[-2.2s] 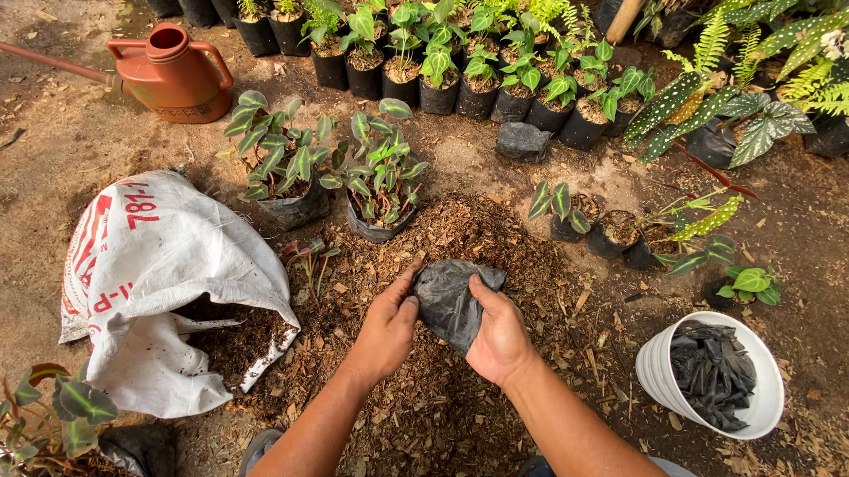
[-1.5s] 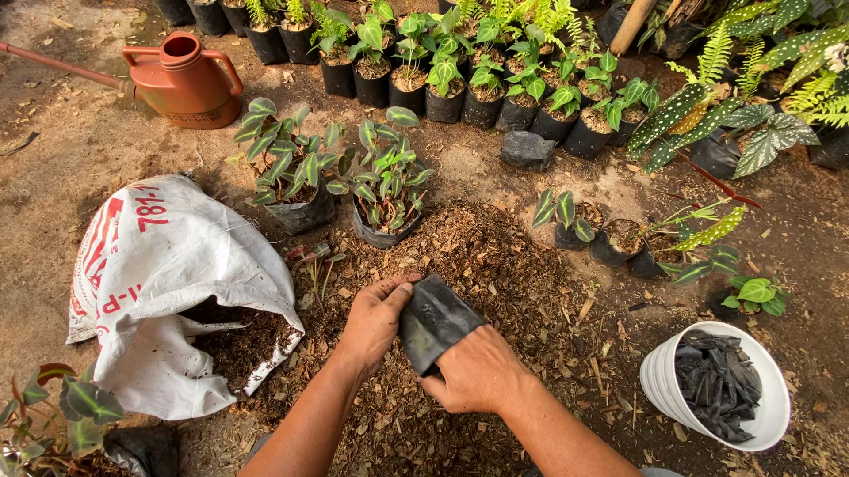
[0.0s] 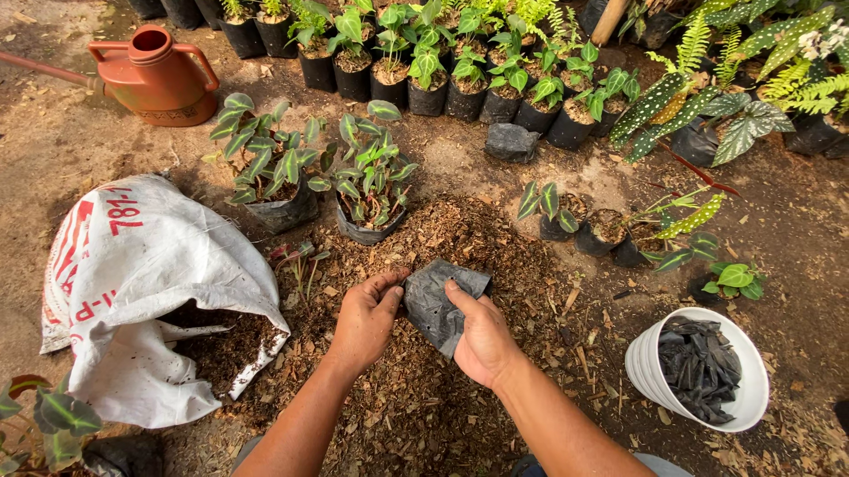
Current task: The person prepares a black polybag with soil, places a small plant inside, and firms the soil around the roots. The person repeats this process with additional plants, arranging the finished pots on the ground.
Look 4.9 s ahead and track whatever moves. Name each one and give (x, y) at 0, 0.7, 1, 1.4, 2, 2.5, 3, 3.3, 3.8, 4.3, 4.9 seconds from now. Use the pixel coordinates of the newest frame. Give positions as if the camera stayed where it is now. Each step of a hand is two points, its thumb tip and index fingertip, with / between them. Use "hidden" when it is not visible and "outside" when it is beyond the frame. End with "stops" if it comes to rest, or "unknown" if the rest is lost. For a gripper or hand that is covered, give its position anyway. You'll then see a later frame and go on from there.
small black polybag: (440, 303) (418, 316) (423, 315) (416, 307) (416, 310) (410, 306) (402, 324) (399, 339) (372, 349) (350, 348) (357, 378)
left hand: (401, 290)/(411, 279) (384, 269)/(407, 279) (390, 278)/(410, 283) (384, 275)/(410, 293) (385, 276)/(406, 286) (373, 278)/(399, 285) (365, 287)/(391, 300) (344, 298)/(343, 300) (352, 344)/(350, 321) (326, 354)/(323, 331) (333, 377)/(330, 357)
right hand: (450, 284)/(432, 284) (430, 358)/(425, 351) (420, 362)/(422, 351) (404, 348)/(409, 336) (397, 371)/(415, 345) (403, 360)/(414, 334) (431, 316)/(432, 298) (425, 333)/(424, 317) (407, 333)/(411, 337) (425, 421)/(405, 376) (427, 393)/(423, 371)

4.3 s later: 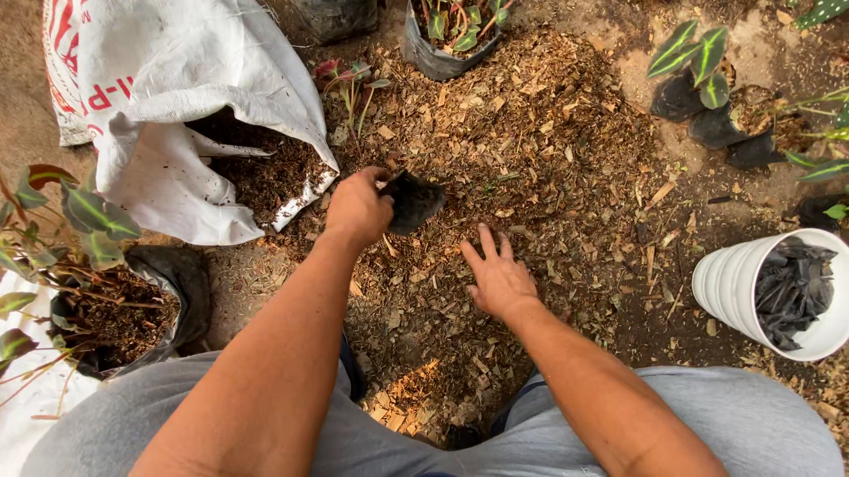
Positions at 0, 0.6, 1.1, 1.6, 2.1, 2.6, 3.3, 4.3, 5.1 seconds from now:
small black polybag: (411, 201) (410, 234) stops
left hand: (385, 203)/(381, 177) (385, 229)/(382, 207) (390, 231)/(394, 211) (385, 245)/(372, 213) (385, 247)/(365, 221) (390, 242)/(376, 229) (394, 229)/(385, 202) (387, 232)/(381, 213) (387, 237)/(386, 211)
right hand: (480, 290)/(464, 243) (482, 263)/(479, 240) (423, 242)/(423, 216) (479, 283)/(471, 251) (475, 270)/(468, 251) (428, 230)/(435, 223) (457, 299)/(439, 273) (445, 255)/(428, 238) (490, 245)/(485, 226)

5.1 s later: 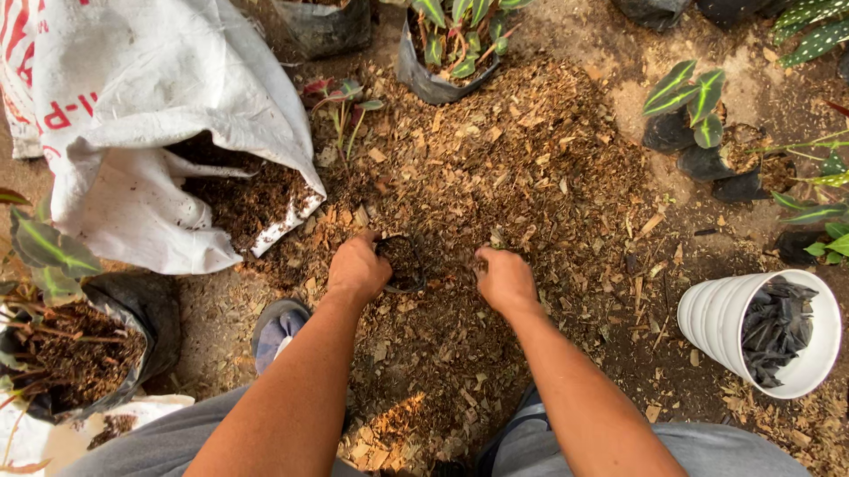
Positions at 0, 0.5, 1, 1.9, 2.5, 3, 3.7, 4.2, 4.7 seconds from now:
left hand: (376, 267)/(375, 238) (381, 269)/(380, 240) (380, 267)/(379, 236) (374, 261)/(368, 237) (368, 251)/(365, 240) (376, 274)/(350, 254) (372, 259)/(364, 247) (379, 264)/(372, 257) (378, 262)/(364, 258)
right hand: (482, 275)/(477, 254) (406, 283)/(406, 244) (399, 312)/(396, 275) (390, 307)/(397, 271) (392, 309)/(391, 279) (476, 287)/(468, 260) (398, 299)/(394, 263) (403, 316)/(412, 283) (409, 308)/(395, 276)

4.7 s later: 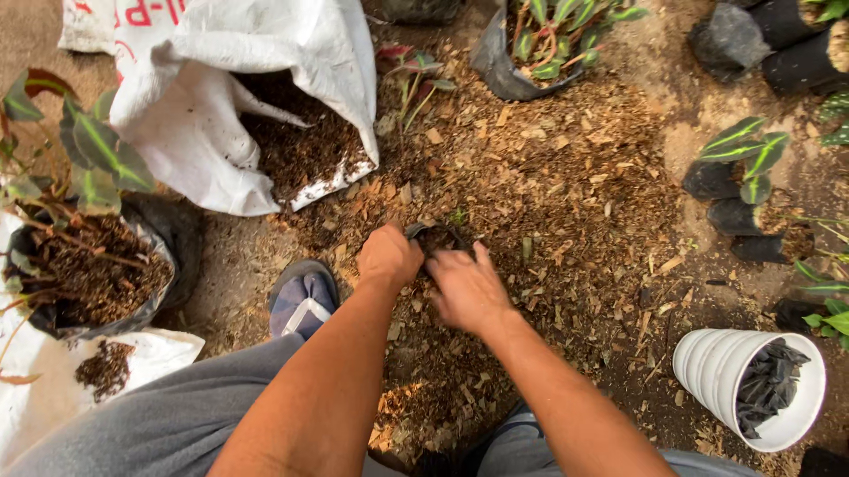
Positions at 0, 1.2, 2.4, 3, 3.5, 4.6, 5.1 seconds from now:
small black polybag: (436, 248) (432, 237) (439, 238) (445, 255) (442, 249) (432, 273) (443, 273)
left hand: (415, 244)/(400, 237) (423, 246)/(410, 233) (424, 258)/(418, 259) (427, 268)/(400, 236) (432, 267)/(413, 216) (397, 233)/(395, 241) (437, 258)/(397, 242)
right hand: (439, 296)/(430, 262) (447, 292)/(441, 249) (446, 300)/(424, 251) (465, 268)/(475, 263) (456, 266)/(460, 261) (463, 267)/(456, 251) (458, 287)/(464, 262)

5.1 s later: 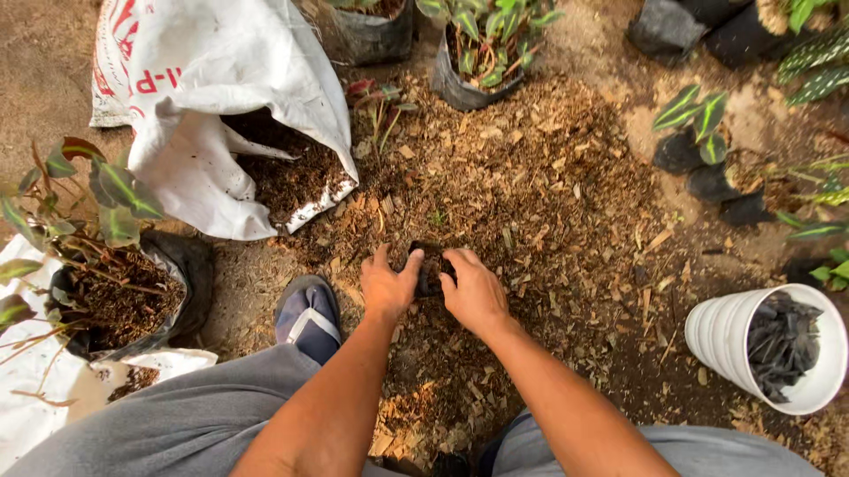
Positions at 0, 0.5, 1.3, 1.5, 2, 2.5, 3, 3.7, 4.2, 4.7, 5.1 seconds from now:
small black polybag: (428, 269) (423, 267) (424, 273) (428, 274) (426, 269) (423, 268) (441, 270) (436, 268) (426, 264) (430, 257) (447, 247)
left hand: (421, 256)/(386, 248) (408, 268)/(397, 250) (407, 264)/(405, 260) (408, 270)/(398, 259) (412, 277)/(409, 275) (418, 281)/(414, 276) (446, 285)/(450, 275) (431, 281)/(428, 280) (410, 255)/(407, 260) (388, 247)/(394, 251) (416, 254)/(425, 249)
right hand: (442, 278)/(446, 255) (443, 285)/(422, 263) (440, 281)/(435, 271) (493, 267)/(491, 249) (443, 318)/(423, 272) (435, 327)/(425, 279) (441, 333)/(445, 294) (451, 324)/(447, 280) (453, 295)/(439, 275) (451, 271)/(452, 266) (455, 249)/(460, 248)

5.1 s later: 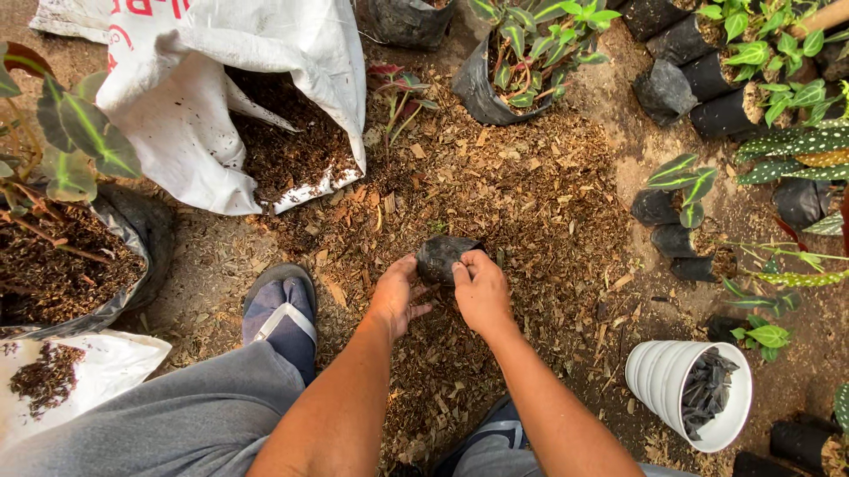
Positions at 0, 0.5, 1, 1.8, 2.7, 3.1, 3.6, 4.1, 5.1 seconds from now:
small black polybag: (444, 260) (430, 276) (421, 261) (427, 259) (412, 254) (427, 261) (415, 255) (429, 272) (437, 276)
left hand: (410, 260)/(417, 256) (400, 262)/(408, 267) (416, 245)/(394, 241) (412, 253)/(407, 246) (406, 263)/(389, 236) (426, 272)/(400, 224) (417, 271)/(399, 216) (420, 287)/(405, 258) (434, 294)/(442, 262)
right hand: (457, 266)/(459, 264) (445, 274)/(441, 275) (444, 282)/(439, 268) (447, 305)/(435, 261) (435, 304)/(422, 277) (438, 283)/(444, 290) (502, 273)/(492, 273) (543, 272)/(535, 261) (458, 300)/(464, 280)

